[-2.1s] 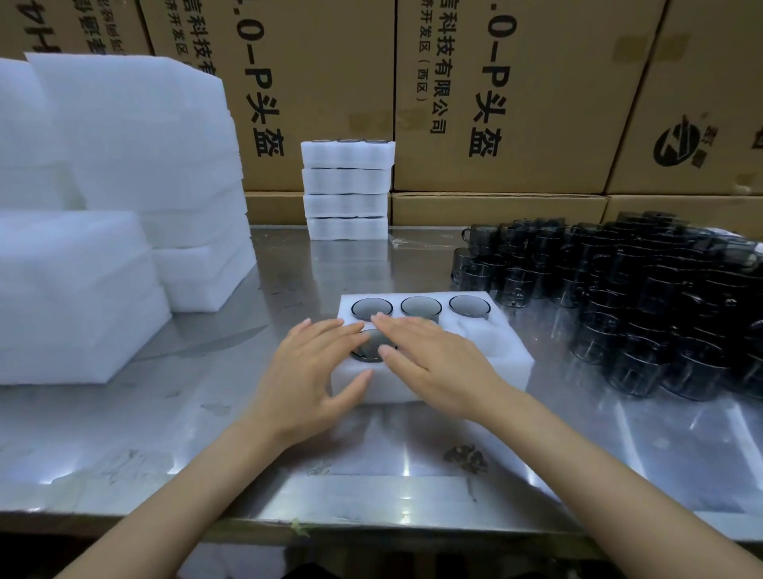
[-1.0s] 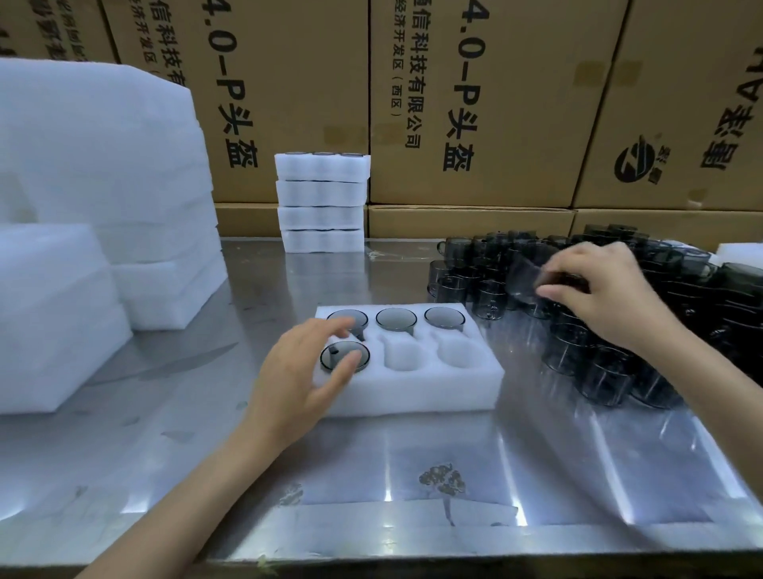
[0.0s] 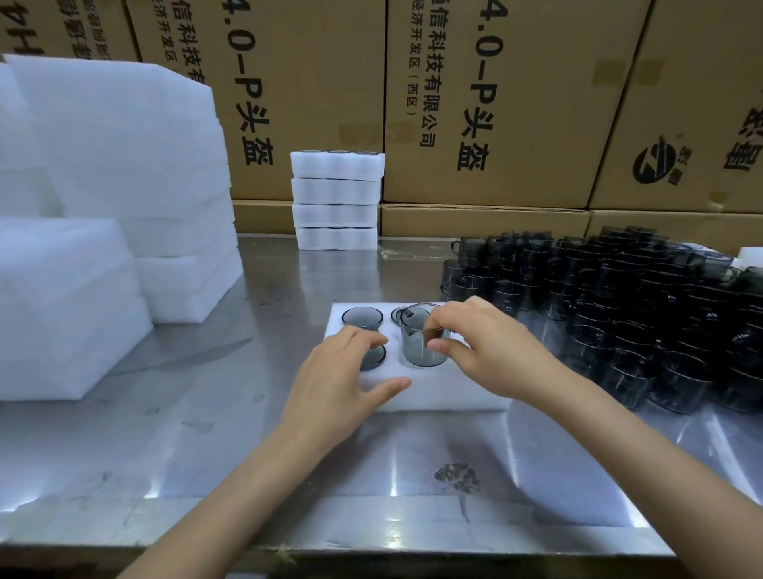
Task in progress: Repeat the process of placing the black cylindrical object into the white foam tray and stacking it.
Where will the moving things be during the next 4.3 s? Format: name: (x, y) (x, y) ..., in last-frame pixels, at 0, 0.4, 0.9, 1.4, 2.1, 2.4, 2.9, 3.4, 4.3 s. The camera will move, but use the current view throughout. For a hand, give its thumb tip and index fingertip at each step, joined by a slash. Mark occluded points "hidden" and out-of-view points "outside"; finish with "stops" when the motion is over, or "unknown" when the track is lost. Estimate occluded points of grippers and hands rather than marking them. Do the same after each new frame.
smoky black glass cup: (423, 334) (414, 345) (415, 353) (428, 352) (428, 352) (428, 352) (428, 352) (428, 352) hidden
smoky black glass cup: hidden hidden hidden hidden (641, 292) (561, 282) (454, 308) (487, 321) (478, 348)
left hand: (407, 381)/(386, 346) (405, 381)/(388, 350) (424, 391)/(408, 347) (405, 388)/(404, 344) (400, 376)/(403, 353) (404, 376)/(407, 349) (449, 309)/(450, 299) (430, 304)/(443, 325) (485, 365)/(483, 309)
right hand: (427, 336)/(426, 339) (420, 355)/(422, 361) (419, 365)/(407, 328) (484, 303)/(475, 277) (638, 280)/(643, 283) (557, 262)/(568, 273) (460, 270)/(460, 293) (467, 332)/(490, 291) (482, 347)/(472, 298)

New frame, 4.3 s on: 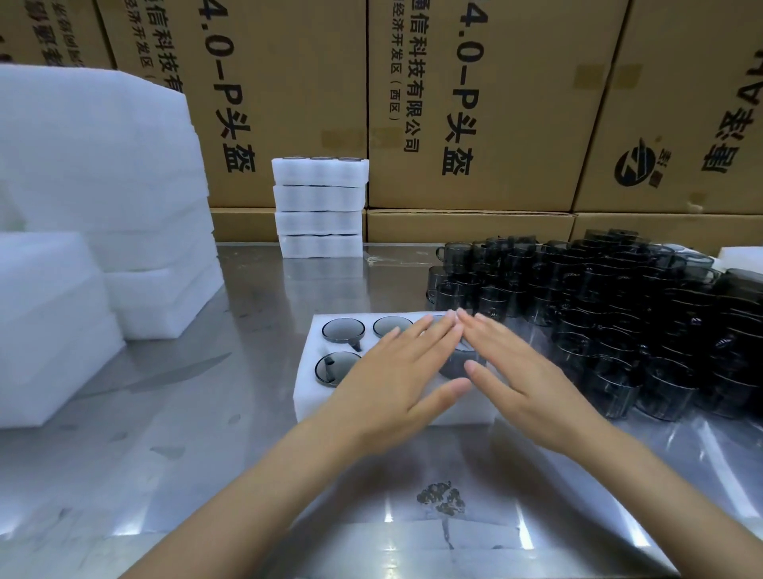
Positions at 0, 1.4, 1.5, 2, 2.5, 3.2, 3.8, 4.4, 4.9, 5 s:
white foam tray: (396, 365) (359, 255) (356, 234) (328, 119) (311, 140) (317, 145) stops
white foam tray: (41, 272) (41, 272) (41, 272) (41, 272) (41, 272) (41, 272) (41, 272) (41, 272) outside outside
smoky black glass cup: hidden (356, 239) (355, 219) (328, 101) hidden hidden hidden hidden hidden hidden
smoky black glass cup: (460, 362) (415, 252) (411, 227) (367, 111) hidden hidden hidden hidden hidden hidden
left hand: (467, 380)/(465, 320) (267, 227)/(290, 218) (259, 228)/(287, 218) (302, 270)/(317, 267) (310, 272)/(322, 266) (312, 270)/(323, 264) (316, 268)/(329, 268) (318, 343)/(325, 337) (87, 276)/(79, 240) (73, 265)/(79, 236)
right hand: (465, 360)/(453, 310) (421, 261)/(415, 261) (415, 237)/(409, 240) (366, 114)/(375, 126) (339, 125)/(355, 137) (353, 125)/(364, 138) (356, 284)/(351, 279) (383, 353)/(366, 349) (380, 363)/(364, 364) (380, 362)/(364, 364)

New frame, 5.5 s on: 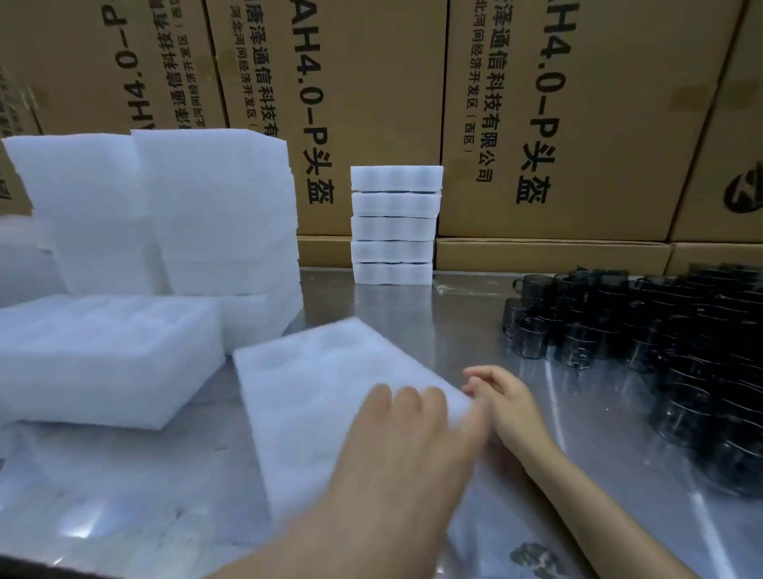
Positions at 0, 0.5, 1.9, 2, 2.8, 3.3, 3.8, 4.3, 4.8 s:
white foam tray: (340, 412) (482, 410) (517, 401) stops
smoky black glass cup: hidden hidden (471, 321) (460, 335) (453, 349) stops
left hand: (436, 455)/(459, 423) (376, 443)/(435, 408) (435, 385)/(439, 352) (436, 387)/(439, 353) (444, 387)/(436, 345) (456, 359)/(451, 321) (442, 351)/(452, 338) (416, 353)/(413, 341) (419, 352)/(414, 339)
right hand: (471, 380)/(460, 375) (568, 383)/(558, 393) (495, 315)/(479, 316) (481, 324)/(464, 330) (478, 337)/(458, 350) (476, 359)/(456, 327) (468, 362)/(455, 337) (680, 310)/(709, 296) (677, 310)/(707, 351)

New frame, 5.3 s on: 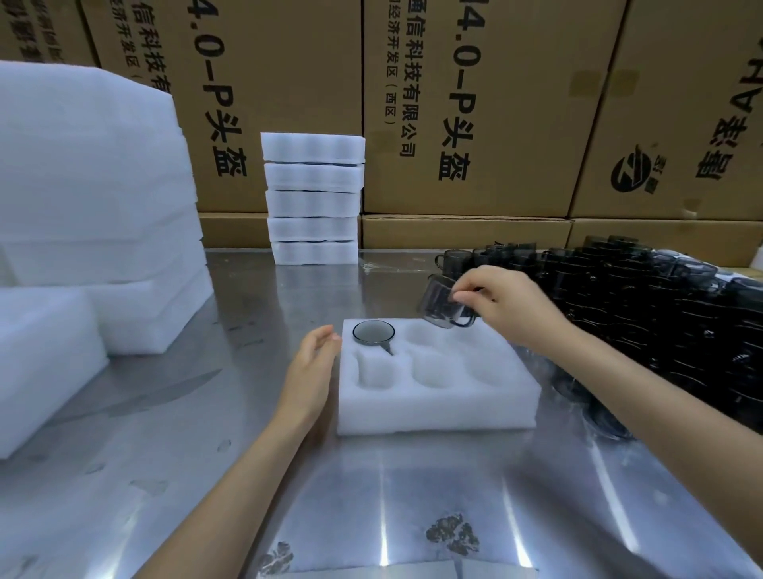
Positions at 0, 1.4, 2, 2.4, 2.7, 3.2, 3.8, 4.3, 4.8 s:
white foam tray: (434, 375) (434, 375) (434, 375) (434, 375) (434, 375) (415, 391) (381, 386) stops
smoky black glass cup: (373, 333) (373, 333) (373, 333) (373, 333) (373, 333) (360, 340) (327, 338) stops
smoky black glass cup: (445, 302) (424, 335) (378, 335) stops
smoky black glass cup: hidden hidden hidden hidden (563, 281) (456, 331) (436, 323) (428, 328) (427, 330)
left hand: (337, 335)/(336, 325) (428, 356)/(425, 325) (349, 331)/(356, 317) (359, 362)/(375, 322) (356, 362)/(377, 323) (344, 372)/(368, 353) (297, 358)/(327, 351) (299, 357)/(329, 349) (374, 329)/(389, 294)
right hand: (456, 292)/(450, 298) (432, 345)/(417, 321) (544, 270)/(552, 250) (542, 269)/(564, 290) (570, 261)/(572, 280) (476, 324)/(464, 332) (434, 317)/(439, 326) (423, 323)/(425, 330) (426, 331)/(428, 338)

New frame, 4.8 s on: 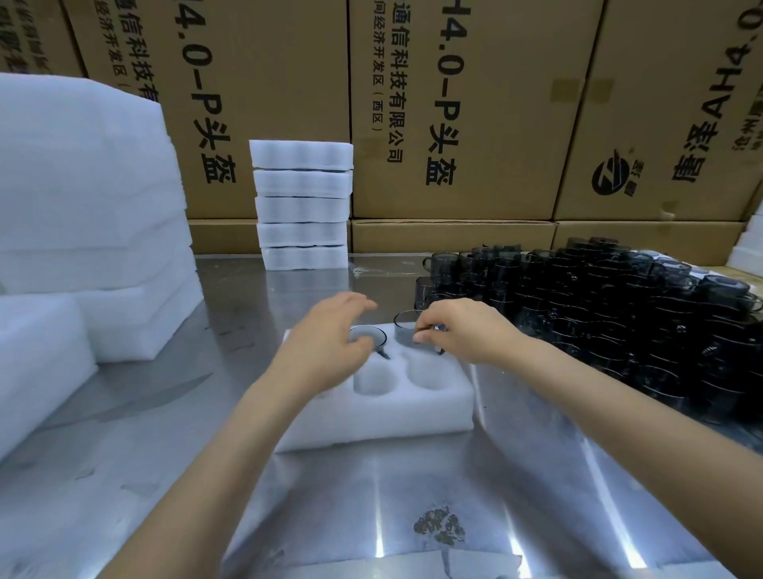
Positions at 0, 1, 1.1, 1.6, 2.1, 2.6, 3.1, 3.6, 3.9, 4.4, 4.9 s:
smoky black glass cup: hidden (495, 262) (495, 262) (501, 261) (433, 349) (424, 355) (431, 375) stops
smoky black glass cup: hidden hidden hidden hidden hidden hidden (561, 367) (564, 359) (527, 350) (366, 363) (370, 365)
left hand: (362, 330)/(376, 296) (421, 356)/(419, 326) (422, 356)/(420, 326) (419, 354)/(418, 322) (370, 322)/(387, 307) (397, 347)/(415, 333) (415, 397)/(435, 351) (404, 397)/(418, 374) (356, 367)/(382, 342) (317, 366)/(332, 331) (364, 378)/(370, 358)
right hand: (413, 331)/(415, 338) (482, 269)/(481, 253) (496, 266)/(501, 247) (499, 266)/(505, 273) (424, 353)/(461, 363) (403, 367)/(437, 376) (425, 390)/(414, 344) (537, 358)/(561, 354) (527, 345)/(532, 348) (388, 361)/(383, 363) (401, 358)/(386, 366)

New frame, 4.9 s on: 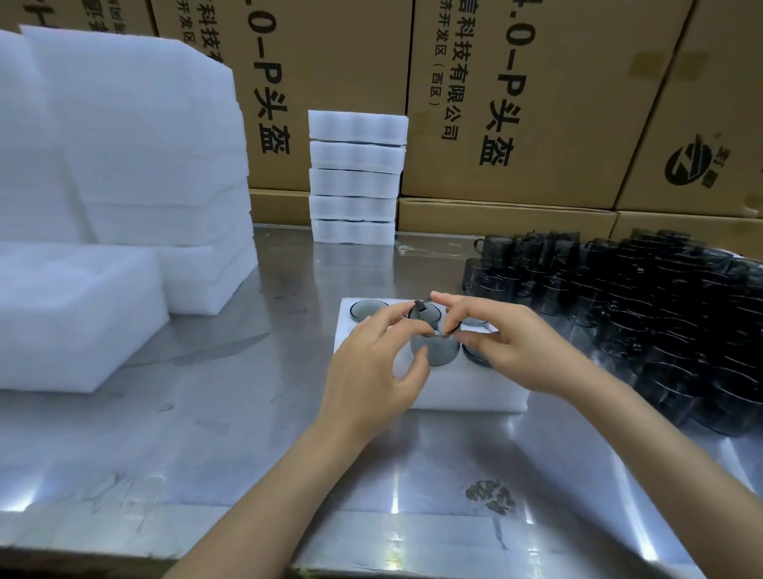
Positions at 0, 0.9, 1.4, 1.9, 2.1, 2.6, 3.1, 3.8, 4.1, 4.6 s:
smoky black glass cup: (434, 334) (427, 338) (430, 341) (428, 351) (429, 352) (430, 349) (430, 349) hidden hidden hidden
smoky black glass cup: (665, 392) (665, 392) (665, 392) (665, 392) (665, 392) (654, 386) (585, 374) (369, 335) (370, 335) (371, 346)
left hand: (423, 348)/(429, 330) (428, 348)/(425, 308) (431, 355)/(426, 316) (435, 385)/(424, 342) (428, 386)/(418, 346) (371, 334)/(387, 326) (345, 321)/(364, 308) (325, 318)/(337, 293) (335, 321)/(348, 291) (356, 368)/(366, 324)
right hand: (459, 333)/(446, 339) (439, 340)/(449, 338) (430, 357)/(425, 337) (431, 360)/(417, 323) (431, 358)/(420, 322) (625, 386)/(632, 354) (557, 377)/(565, 337) (342, 339)/(355, 298) (335, 353)/(353, 302) (363, 364)/(362, 315)

